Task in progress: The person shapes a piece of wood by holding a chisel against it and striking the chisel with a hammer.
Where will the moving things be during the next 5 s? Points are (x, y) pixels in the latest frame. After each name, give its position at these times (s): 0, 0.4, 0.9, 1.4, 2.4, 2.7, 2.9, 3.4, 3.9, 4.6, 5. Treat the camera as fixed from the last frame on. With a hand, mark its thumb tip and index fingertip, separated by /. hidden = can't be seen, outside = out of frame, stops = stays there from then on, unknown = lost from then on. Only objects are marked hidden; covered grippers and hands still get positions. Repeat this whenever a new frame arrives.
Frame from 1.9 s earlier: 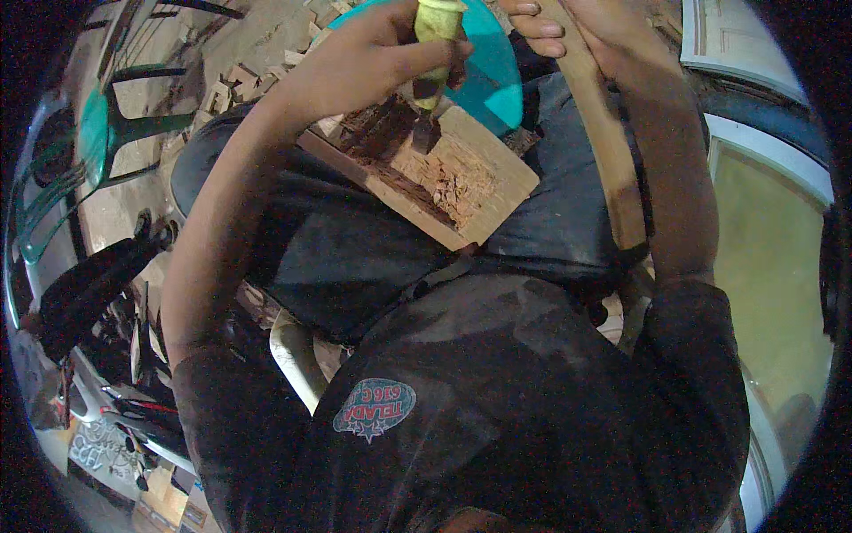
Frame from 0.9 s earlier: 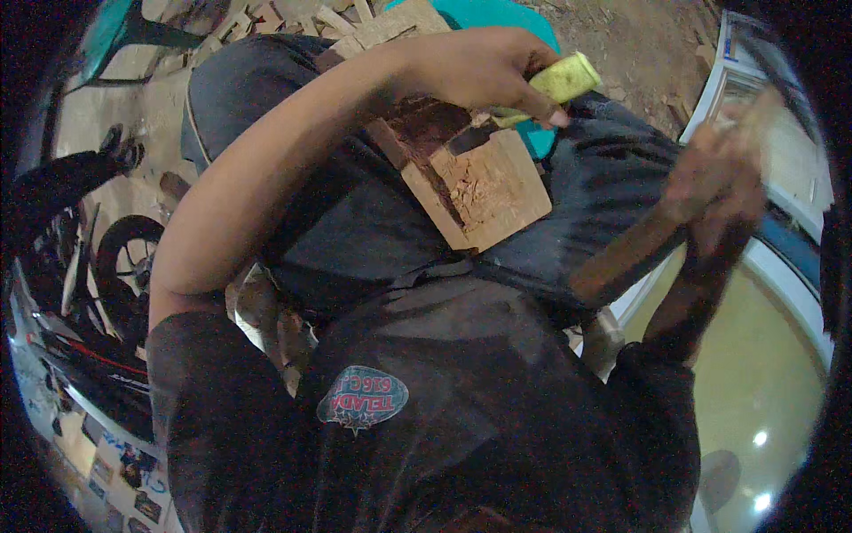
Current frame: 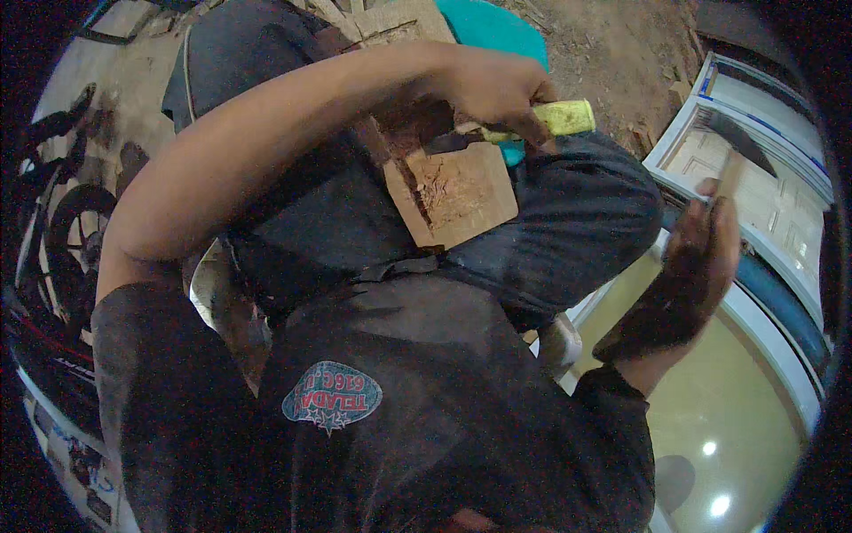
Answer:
chisel with yellow handle: (513, 129) (505, 130) (502, 123) (507, 126) (506, 124) (489, 127) (491, 134) (503, 137) (495, 134) stops
hammer with wooden handle: (703, 220) (672, 195) (691, 219) (671, 208) (693, 214) (653, 190) (692, 225) (689, 241) (656, 234) (651, 226) (617, 208)
left hand: (547, 154)/(525, 142) (550, 158)/(531, 142) (546, 150)/(526, 137) (547, 148)/(519, 133) (544, 145)/(515, 121) (526, 148)/(499, 121) (532, 151)/(501, 129) (548, 154)/(517, 129) (545, 154)/(509, 133) (532, 156)/(515, 137) (524, 149)/(509, 130)
right hand: (718, 196)/(701, 181) (687, 198)/(671, 186) (703, 196)/(681, 186) (682, 182)/(657, 166) (702, 183)/(683, 164) (659, 174)/(641, 168) (727, 194)/(708, 176) (706, 210)/(692, 192) (681, 208)/(669, 195) (670, 196)/(648, 185) (631, 181)/(611, 180)

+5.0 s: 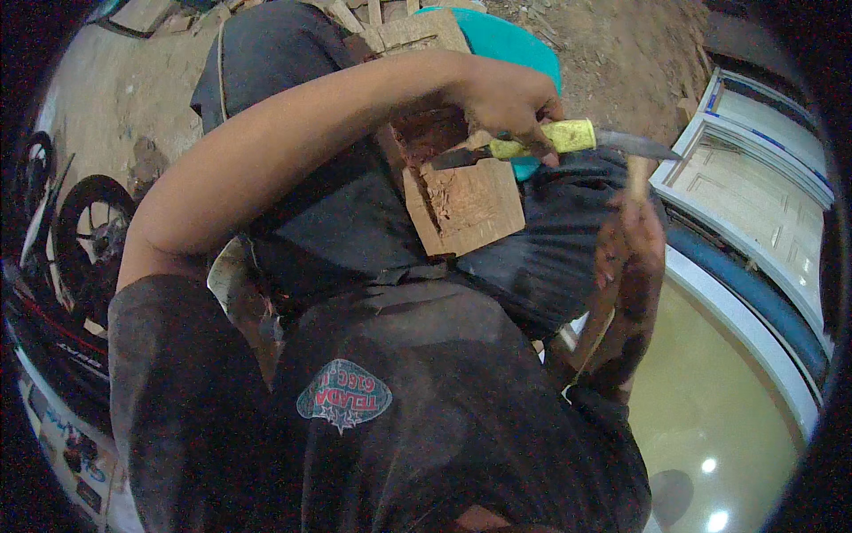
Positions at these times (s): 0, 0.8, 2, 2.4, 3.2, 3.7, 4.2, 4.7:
chisel with yellow handle: (514, 147) (511, 150) (516, 153) (513, 146) (526, 146) (522, 154) (504, 158) (503, 163)
hammer with wooden handle: (630, 227) (621, 231) (688, 261) (691, 251) (626, 223) (623, 224) (604, 254) (606, 247)
right hand: (644, 201)/(625, 200) (642, 204)/(630, 207) (710, 221)/(687, 211) (693, 222)/(678, 209) (637, 179)/(624, 191) (633, 178)/(620, 187) (624, 222)/(609, 221) (628, 220)/(615, 220)

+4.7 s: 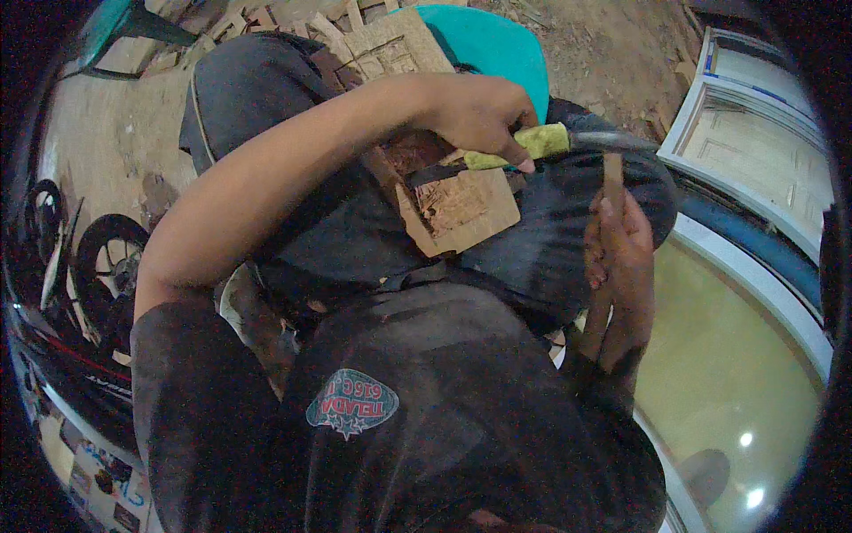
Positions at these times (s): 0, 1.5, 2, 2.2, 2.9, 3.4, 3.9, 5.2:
chisel with yellow handle: (490, 157) (414, 76) (425, 94) (436, 101) (441, 105) (457, 105) (476, 122) (504, 124)
hammer with wooden handle: (610, 229) (610, 204) (620, 211) (619, 211) (627, 217) (631, 224) (593, 276) (702, 321)
left hand: (530, 169)/(520, 146) (423, 110)/(454, 78) (431, 114)/(461, 88) (437, 124)/(465, 110) (452, 134)/(474, 118) (454, 138)/(479, 110) (468, 158)/(489, 125) (502, 154)/(513, 121)
right hand: (629, 198)/(616, 200) (599, 161)/(601, 175) (612, 168)/(610, 180) (611, 171)/(611, 183) (625, 175)/(617, 181) (635, 184)/(619, 188) (601, 245)/(591, 220) (712, 291)/(704, 266)

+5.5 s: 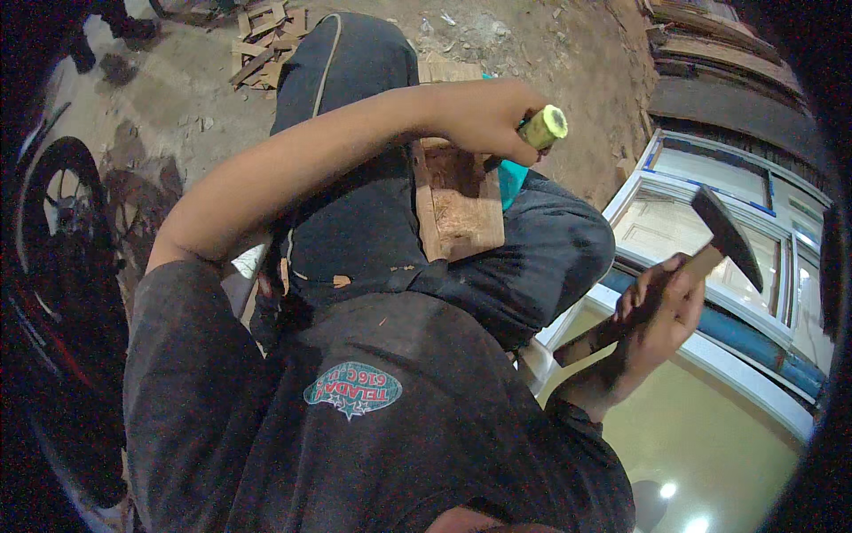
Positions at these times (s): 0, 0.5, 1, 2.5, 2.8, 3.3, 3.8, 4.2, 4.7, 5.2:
chisel with yellow handle: (526, 139) (527, 148) (525, 159) (496, 121) (480, 114) (471, 94) (467, 86) (463, 87) (479, 87) (477, 93)
hammer with wooden handle: (672, 290) (649, 269) (592, 249) (567, 164) (550, 159) (521, 156) (511, 161) (509, 166) (525, 167) (526, 162)
left hand: (530, 163)/(536, 145) (525, 169)/(536, 149) (517, 180)/(529, 163) (512, 146)/(499, 117) (508, 134)/(493, 119) (511, 103)/(501, 110) (506, 92)/(493, 105) (498, 93)/(487, 107) (518, 91)/(503, 107) (518, 97)/(506, 110)
right hand: (685, 269)/(667, 263) (654, 253)/(637, 247) (596, 236)/(603, 216) (566, 139)/(545, 135) (550, 145)/(530, 143) (528, 141)/(504, 142) (657, 161)/(654, 135) (615, 159)/(621, 130) (714, 173)/(745, 144) (514, 167)/(509, 137)

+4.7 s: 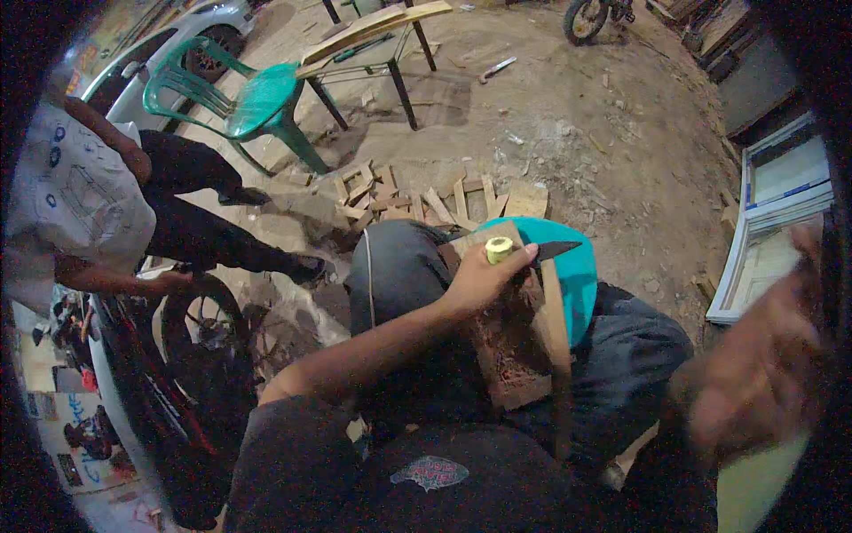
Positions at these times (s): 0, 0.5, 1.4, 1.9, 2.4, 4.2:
chisel with yellow handle: (498, 256) (495, 264) (548, 306) (552, 316) (554, 307) (461, 250)
hammer with wooden handle: (556, 320) (557, 315) (670, 340) (595, 345) (595, 328) (502, 328)
left hand: (533, 247)/(527, 265) (533, 254)/(530, 268) (566, 324)/(561, 312) (565, 334)/(568, 314) (567, 327)/(567, 308) (488, 245)/(485, 256)
right hand: (703, 296)/(750, 208) (542, 325)/(544, 290) (641, 333)/(642, 321) (585, 352)/(588, 328) (589, 338)/(587, 332) unknown

